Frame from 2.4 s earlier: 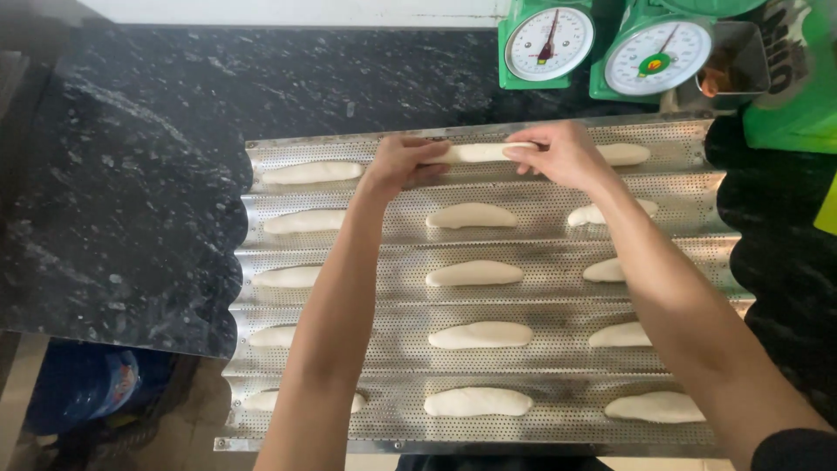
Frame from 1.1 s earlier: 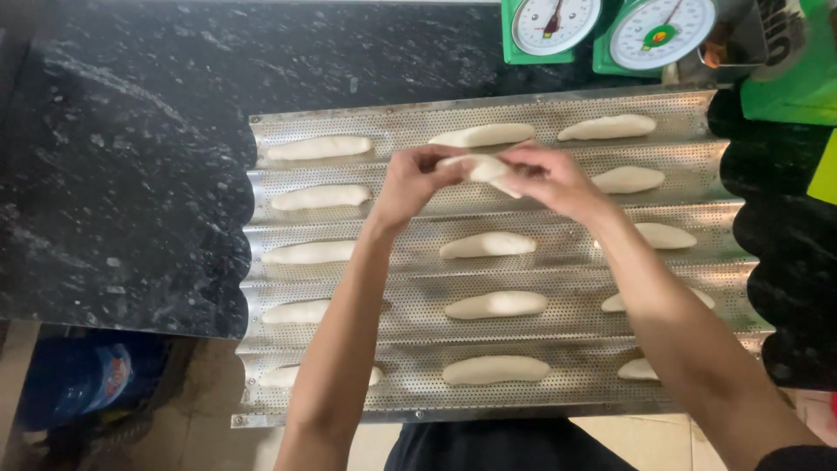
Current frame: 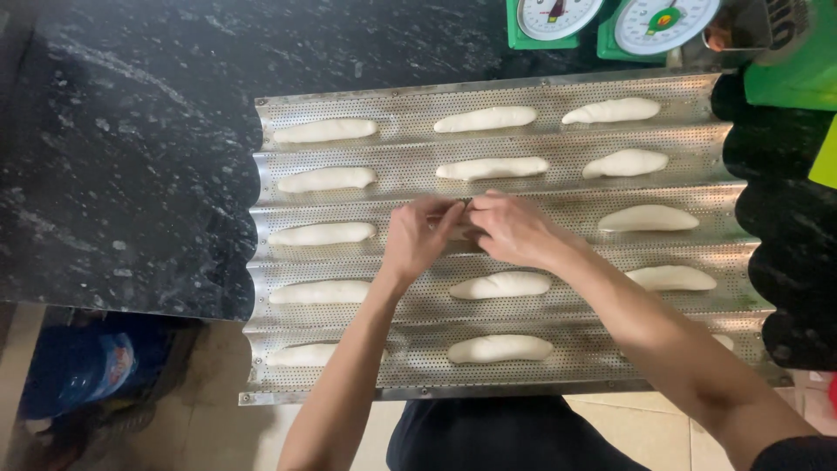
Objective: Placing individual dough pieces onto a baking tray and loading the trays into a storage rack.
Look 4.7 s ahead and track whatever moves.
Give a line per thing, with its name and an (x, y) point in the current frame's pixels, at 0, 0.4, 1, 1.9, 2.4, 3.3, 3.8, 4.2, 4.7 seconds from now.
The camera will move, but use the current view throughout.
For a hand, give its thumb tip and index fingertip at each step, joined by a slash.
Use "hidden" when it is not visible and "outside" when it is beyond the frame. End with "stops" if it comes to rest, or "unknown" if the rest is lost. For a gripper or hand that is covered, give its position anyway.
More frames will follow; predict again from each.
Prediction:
oblong white dough piece: (473, 228) (497, 226) (495, 227) stops
oblong white dough piece: (500, 285) (500, 285) (500, 285) (492, 286) (505, 267) (497, 276) stops
left hand: (467, 205)/(463, 207) (500, 230)/(487, 222) (462, 228)/(446, 221) (497, 282)/(492, 294) (500, 282)/(493, 264) (448, 317)/(444, 324) (500, 379)/(490, 361) (503, 383)/(493, 349) (458, 361)/(444, 344)
right hand: (476, 238)/(471, 228) (518, 239)/(514, 214) (542, 228)/(541, 217) (491, 303)/(482, 287) (539, 291)/(524, 265) (499, 350)/(495, 337) (515, 376)/(507, 348) (523, 376)/(510, 346) (545, 376)/(547, 353)

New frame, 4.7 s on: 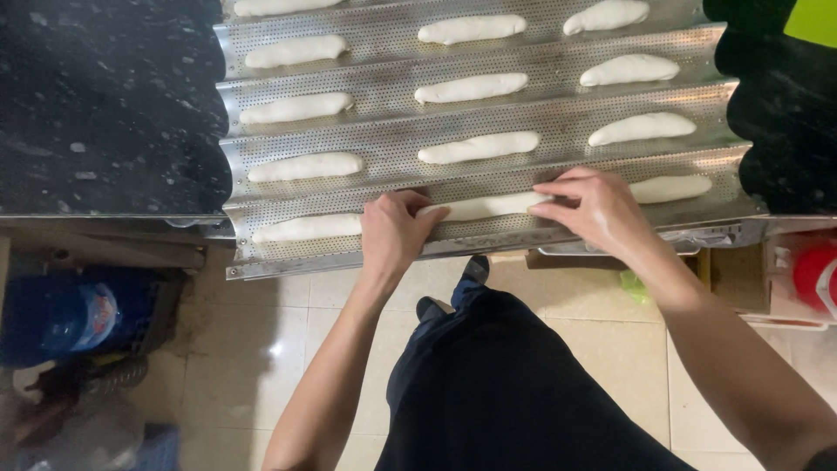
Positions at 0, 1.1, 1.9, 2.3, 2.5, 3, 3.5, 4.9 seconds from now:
oblong white dough piece: (485, 207) (522, 175) stops
oblong white dough piece: (605, 16) (605, 16) (605, 16) (605, 16) (605, 16) (598, 16) (625, 1) (648, 2)
left hand: (448, 216)/(433, 205) outside outside outside outside outside outside (600, 16)/(600, 11)
right hand: (534, 214)/(535, 196) outside outside outside outside outside outside outside

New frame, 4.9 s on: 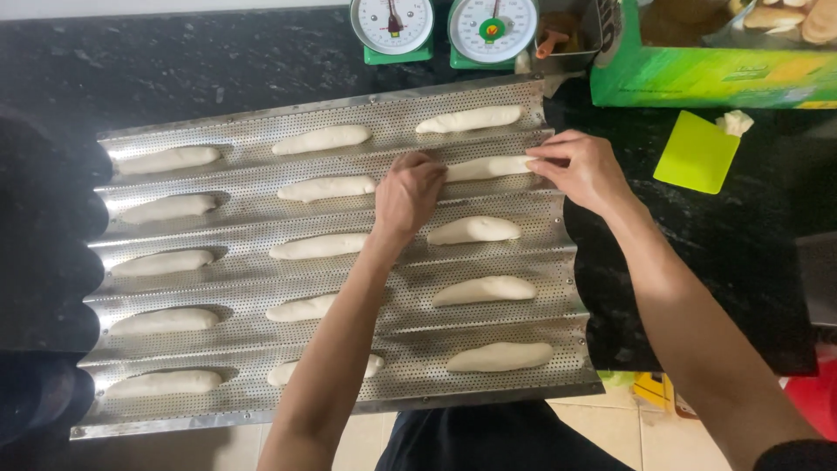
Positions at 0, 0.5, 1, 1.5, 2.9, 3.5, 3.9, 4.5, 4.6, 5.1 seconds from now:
oblong white dough piece: (473, 230) (459, 233) (479, 228) (491, 219) (486, 230) stops
oblong white dough piece: (484, 290) (484, 290) (484, 290) (484, 290) (493, 295) (501, 288) (495, 290) stops
oblong white dough piece: (500, 357) (500, 357) (500, 357) (500, 357) (500, 357) (500, 357) (500, 357) (501, 371) (506, 371) (521, 363)
left hand: (445, 178)/(447, 172) (437, 202)/(438, 200) (482, 234)/(470, 225) (464, 235)/(462, 213) (486, 302)/(480, 294) (472, 299)/(466, 282) (453, 302)/(426, 288) (503, 380)/(500, 369) (512, 395)/(509, 369) (505, 359)/(501, 351)
right hand: (532, 164)/(527, 149) (465, 229)/(456, 224) (491, 239)/(480, 209) (524, 229)/(518, 208) (484, 317)/(475, 294) (542, 302)/(531, 276) (546, 303)/(543, 281) (490, 391)/(485, 370) (510, 391)/(501, 365) (528, 369)/(516, 348)

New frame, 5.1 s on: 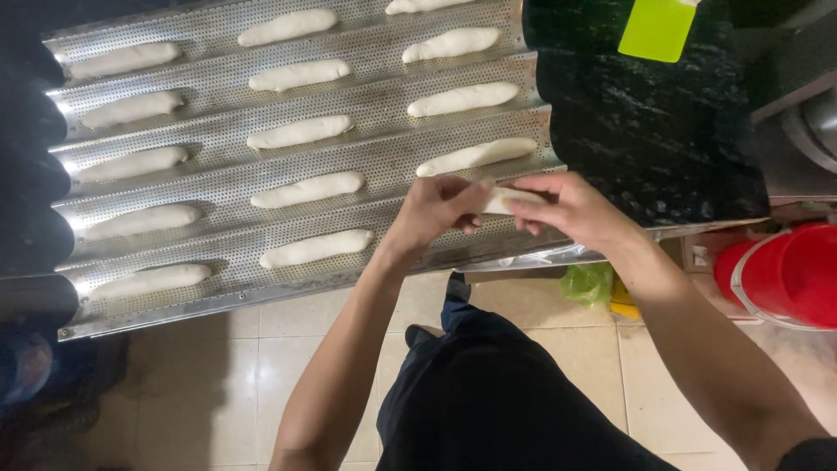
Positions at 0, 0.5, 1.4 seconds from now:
oblong white dough piece: (504, 200) (497, 209) (477, 241)
left hand: (488, 183)/(485, 195) (455, 219)/(447, 210) (290, 280)/(316, 300)
right hand: (511, 206)/(498, 198) (543, 211)/(539, 193) (547, 86)/(548, 78)

